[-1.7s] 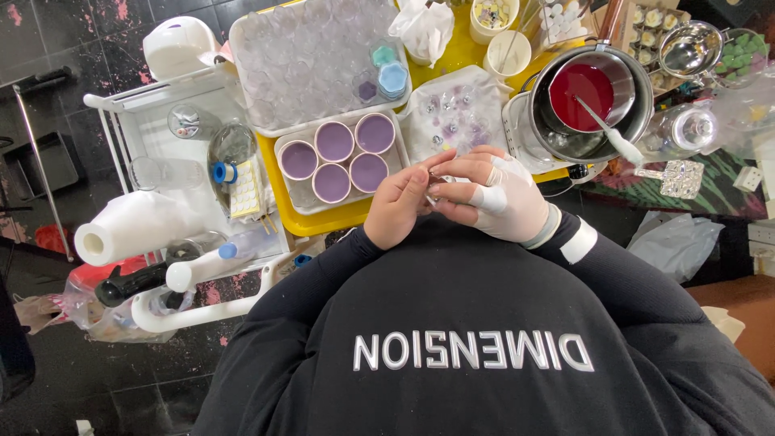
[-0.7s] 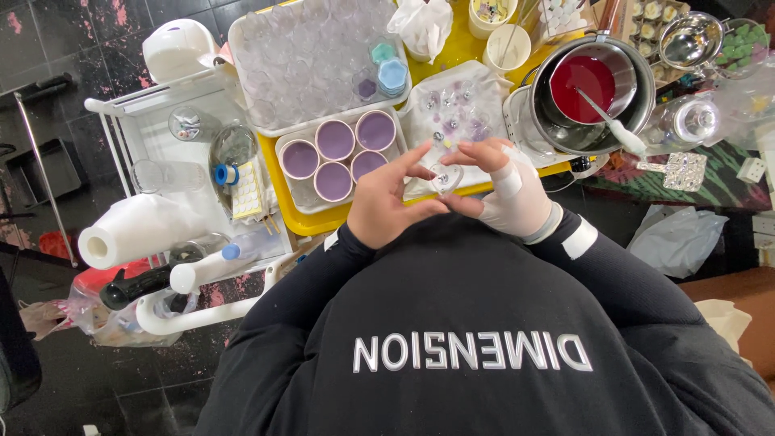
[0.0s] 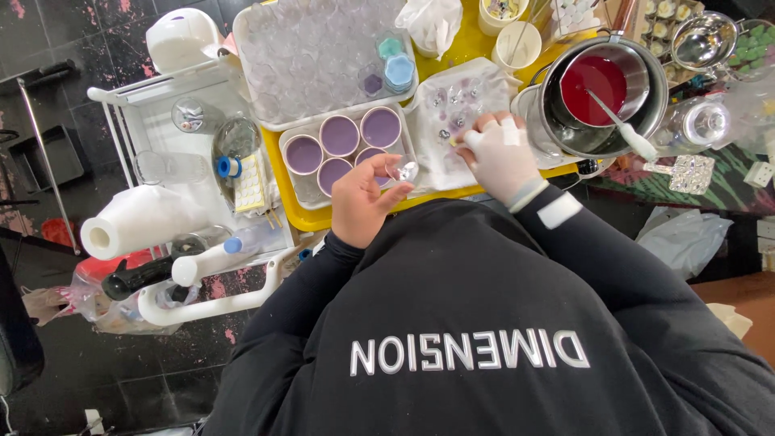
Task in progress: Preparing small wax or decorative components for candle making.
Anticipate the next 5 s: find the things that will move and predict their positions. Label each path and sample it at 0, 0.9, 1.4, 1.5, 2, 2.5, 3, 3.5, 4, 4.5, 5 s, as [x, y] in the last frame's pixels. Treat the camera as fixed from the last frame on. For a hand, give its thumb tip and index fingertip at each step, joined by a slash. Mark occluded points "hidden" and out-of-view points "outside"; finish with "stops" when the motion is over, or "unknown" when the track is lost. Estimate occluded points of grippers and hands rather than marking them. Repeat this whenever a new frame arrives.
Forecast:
small clear plastic candle cup: [406, 171] [376, 173] [363, 167] [364, 169] [373, 169] [377, 171] hidden hidden hidden hidden hidden
left hand: [412, 186]/[395, 155] [387, 186]/[374, 159] [371, 185]/[358, 159] [371, 187]/[359, 161] [382, 182]/[368, 158] [392, 186]/[376, 157] [445, 156]/[430, 129] [447, 143]/[428, 126] [466, 118]/[476, 106] [465, 110]/[467, 111] [460, 113]/[463, 108]
right hand: [458, 154]/[463, 144] [441, 141]/[447, 136] [397, 165]/[402, 160] [402, 174]/[405, 166] [439, 139]/[442, 133] [440, 139]/[445, 134] [467, 170]/[477, 164] [473, 179]/[482, 178] [477, 183]/[486, 180] [480, 191]/[488, 188] [478, 191]/[486, 187]

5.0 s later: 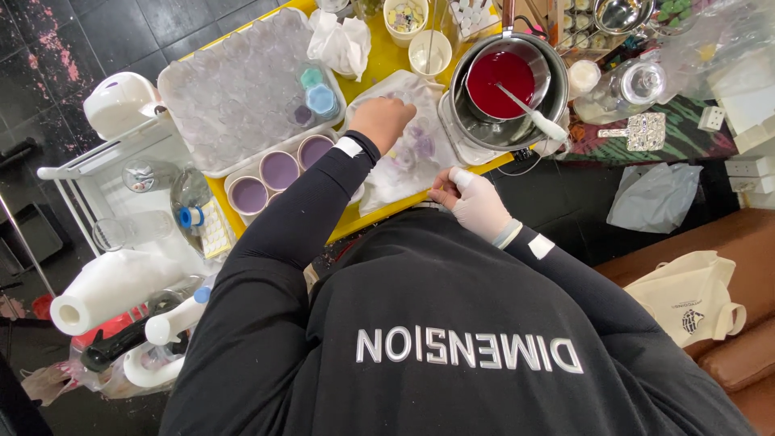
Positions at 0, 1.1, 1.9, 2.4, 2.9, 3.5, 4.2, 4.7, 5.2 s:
small wick tab with yellow sticker: hidden hidden hidden hidden hidden [445, 210] [445, 223] [440, 227] [436, 210]
left hand: [400, 124]/[401, 119] [408, 131]/[407, 120] [387, 197]/[408, 174] [409, 210]/[413, 198] [411, 205]/[403, 175] [427, 208]/[432, 215] [433, 230]/[434, 233] [433, 223]/[437, 228] [425, 208]/[425, 208]
right hand: [430, 197]/[437, 191] [431, 195]/[439, 190] [426, 187]/[427, 184] [425, 191]/[424, 186] [437, 202]/[438, 198] [459, 205]/[452, 215] [461, 213]/[449, 223] [457, 218]/[442, 224] [444, 214]/[450, 211]

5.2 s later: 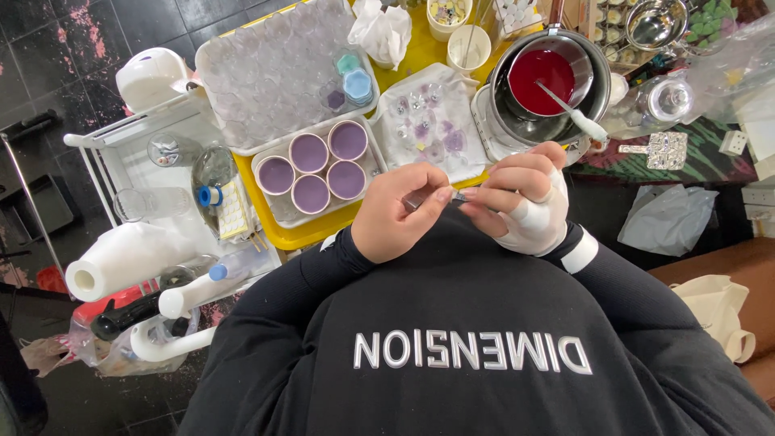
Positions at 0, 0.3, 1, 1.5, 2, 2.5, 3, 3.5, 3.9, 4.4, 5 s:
small clear plastic candle cup: hidden hidden hidden hidden [420, 176] [417, 177] [421, 178] [431, 203] stops
small wick tab with yellow sticker: [455, 195] [456, 192] [458, 189] [448, 183] [425, 179] [424, 180] [429, 186] [440, 194] [431, 192] [432, 189] [429, 183]
left hand: [445, 193]/[444, 193] [448, 193]/[447, 192] [449, 191]/[450, 193] [442, 182]/[448, 185] [394, 128]/[423, 152] [391, 130]/[419, 155] [403, 131]/[426, 160] [404, 140]/[449, 185] stops
right hand: [462, 201]/[470, 196] [460, 198]/[465, 191] [464, 190]/[468, 190] [468, 208]/[474, 203] [452, 214]/[456, 204] [440, 202]/[441, 199] [474, 182]/[478, 181] [461, 201]/[457, 190] [454, 197]/[448, 190] [449, 192]/[449, 190] [454, 198]/[440, 191]

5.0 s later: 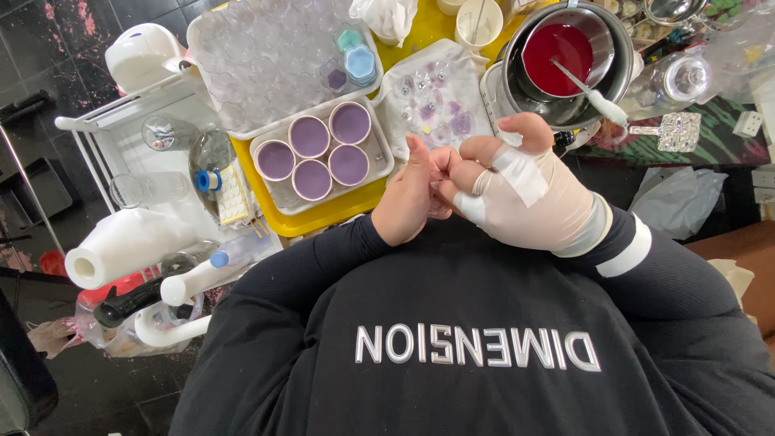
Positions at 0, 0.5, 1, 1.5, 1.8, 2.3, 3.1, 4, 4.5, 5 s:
small clear plastic candle cup: [437, 197] [435, 178] [436, 176] [435, 176] [435, 175] [432, 171] [428, 160] [387, 176] [348, 192] [325, 194]
small wick tab with yellow sticker: [434, 177] [431, 171] [434, 171] [432, 172] [431, 173] [431, 177] [437, 172] [375, 188] [347, 195] [325, 195]
left hand: [405, 135]/[458, 181] [384, 138]/[456, 154] [405, 172]/[453, 148] [405, 171]/[451, 151] [406, 170]/[452, 151] [388, 132]/[449, 152] [391, 118]/[441, 149] [350, 130]/[393, 159] [328, 165]/[352, 184] [306, 169]/[330, 182]
right hand: [460, 193]/[446, 186] [459, 180]/[464, 163] [450, 188]/[454, 171] [445, 187]/[447, 172] [447, 188]/[448, 175] [452, 184]/[455, 173] [453, 178]/[461, 166] [480, 148]/[489, 147] [424, 139]/[431, 133] [402, 151]/[406, 143]

